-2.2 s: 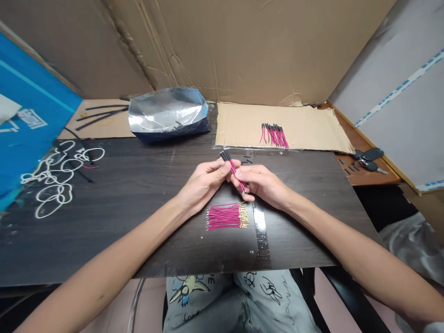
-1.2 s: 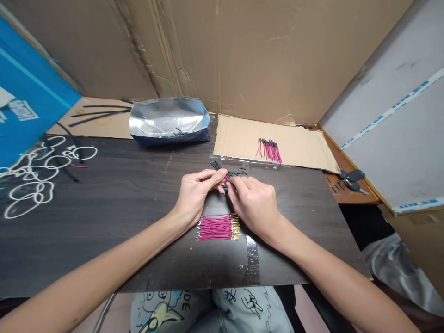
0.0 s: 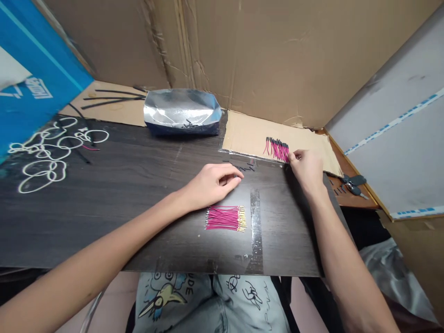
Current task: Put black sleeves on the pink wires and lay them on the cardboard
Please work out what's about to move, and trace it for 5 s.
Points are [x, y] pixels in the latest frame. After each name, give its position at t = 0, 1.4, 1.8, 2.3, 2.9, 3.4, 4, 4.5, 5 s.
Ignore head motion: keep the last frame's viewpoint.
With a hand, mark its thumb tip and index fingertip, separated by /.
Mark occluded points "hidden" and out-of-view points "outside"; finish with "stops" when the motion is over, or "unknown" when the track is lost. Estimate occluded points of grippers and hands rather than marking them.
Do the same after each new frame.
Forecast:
bunch of pink wires with black sleeves: hidden [229, 207] [229, 204] [229, 177] [227, 173] [226, 176] [226, 176] [226, 174] [228, 173]
left hand: [241, 180]/[244, 182] [229, 209]/[223, 210] [227, 206]/[224, 210] [233, 181]/[222, 189] [231, 176]/[224, 182] [231, 179]/[225, 183] [231, 175]/[225, 183] [232, 172]/[226, 183] [231, 175]/[225, 182]
right hand: [292, 154]/[291, 157] [235, 178]/[237, 180] [238, 173]/[239, 176] [243, 169]/[243, 175] [239, 175]/[239, 180] [240, 174]/[239, 178] [241, 173]/[240, 176] stops

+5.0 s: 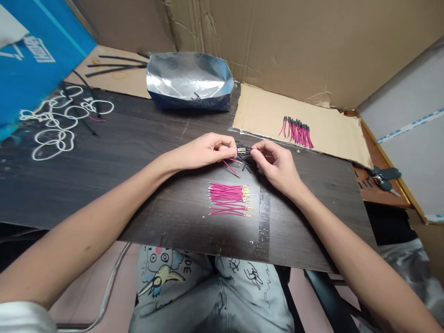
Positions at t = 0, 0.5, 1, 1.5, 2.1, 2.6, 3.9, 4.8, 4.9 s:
right hand: [252, 152]/[252, 156] [250, 154]/[250, 156] [251, 153]/[247, 151] [256, 148]/[254, 147] [252, 151]/[250, 151] [248, 154]/[248, 153] [249, 156]/[255, 151] [251, 155]/[258, 158] [252, 156]/[259, 157]

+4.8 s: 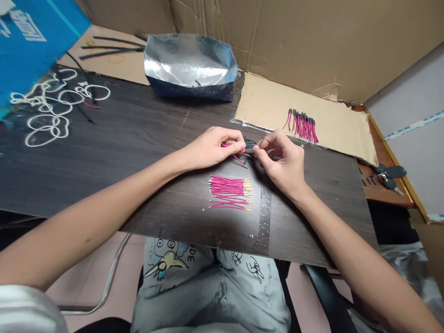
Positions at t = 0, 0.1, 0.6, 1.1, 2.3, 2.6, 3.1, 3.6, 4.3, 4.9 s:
bunch of pink wires with black sleeves: [241, 148] [242, 148] [238, 140] [236, 139] [239, 142] [239, 141] [238, 140] [240, 142] [243, 146] [243, 145]
left hand: [247, 148]/[241, 156] [247, 148]/[241, 156] [246, 136]/[238, 142] [241, 134]/[236, 142] [242, 139]/[239, 147] [245, 136]/[239, 143] [246, 135]/[241, 144] [246, 138]/[242, 147] [248, 144]/[242, 151] [246, 145]/[245, 152]
right hand: [254, 148]/[261, 151] [255, 148]/[262, 150] [258, 155]/[256, 156] [254, 159]/[256, 161] [257, 153]/[257, 150] [262, 149]/[262, 148] [263, 148]/[262, 152] [263, 149]/[261, 152] [252, 153]/[259, 150] [256, 149]/[261, 146]

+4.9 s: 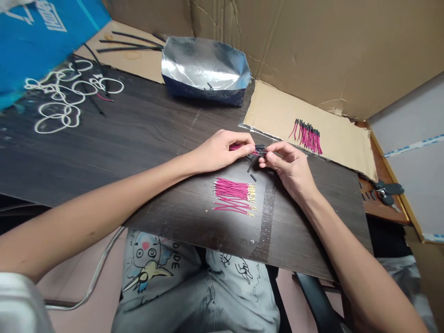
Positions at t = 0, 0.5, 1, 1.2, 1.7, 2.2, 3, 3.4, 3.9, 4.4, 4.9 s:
bunch of pink wires with black sleeves: [252, 150] [257, 155] [262, 153] [261, 153] [258, 152] [262, 155] [261, 147] [260, 146] [255, 147] [268, 137] [321, 136]
left hand: [255, 150]/[253, 157] [262, 158]/[256, 165] [269, 157]/[255, 164] [266, 156]/[252, 164] [266, 154]/[251, 162] [266, 157]/[252, 166] [269, 145]/[265, 157] [269, 153]/[267, 156] [263, 142]/[262, 150] [262, 142]/[264, 139] [263, 145]/[264, 142]
right hand: [265, 155]/[269, 153] [269, 153]/[269, 154] [277, 147]/[266, 156] [274, 149]/[265, 156] [268, 152]/[261, 154] [277, 145]/[264, 153] [257, 156]/[253, 163] [258, 155]/[261, 169] [256, 158]/[253, 160] [273, 148]/[267, 154] [321, 145]/[318, 148]

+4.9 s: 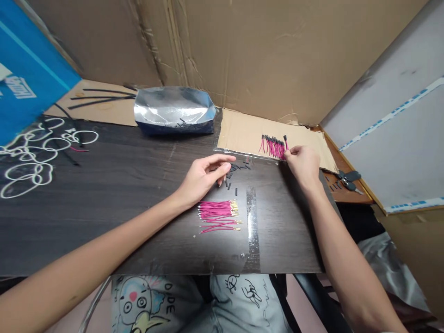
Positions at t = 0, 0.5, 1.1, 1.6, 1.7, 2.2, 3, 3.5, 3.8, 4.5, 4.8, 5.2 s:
bunch of pink wires with gold terminals: hidden hidden [221, 206] [221, 206] [221, 206] [222, 201] [223, 190] [224, 187] [225, 187] [225, 184] stops
left hand: [235, 167]/[236, 163] [234, 172]/[237, 172] [226, 218]/[220, 206] [220, 211]/[218, 209] [223, 211]/[219, 211] [221, 204]/[217, 212] [224, 195]/[218, 203] [229, 195]/[219, 198] [229, 191]/[222, 196] [228, 186]/[223, 193] [229, 184]/[225, 191] [230, 182]/[225, 191]
right hand: [288, 153]/[287, 155] [286, 150]/[287, 153] [241, 194]/[236, 194] [237, 186]/[237, 188] [236, 185]/[236, 188] [234, 187]/[223, 183] [236, 176]/[238, 178] [234, 180]/[232, 179] [235, 180]/[234, 178] [234, 181]/[234, 177] stops

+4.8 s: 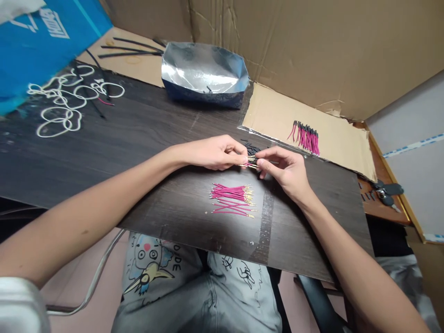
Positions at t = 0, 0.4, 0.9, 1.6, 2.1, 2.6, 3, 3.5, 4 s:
right hand: [256, 163]/[256, 159] [257, 161]/[258, 157] [254, 163]/[258, 159] [258, 164]/[265, 163] [255, 172]/[266, 168] [260, 163]/[262, 163] stops

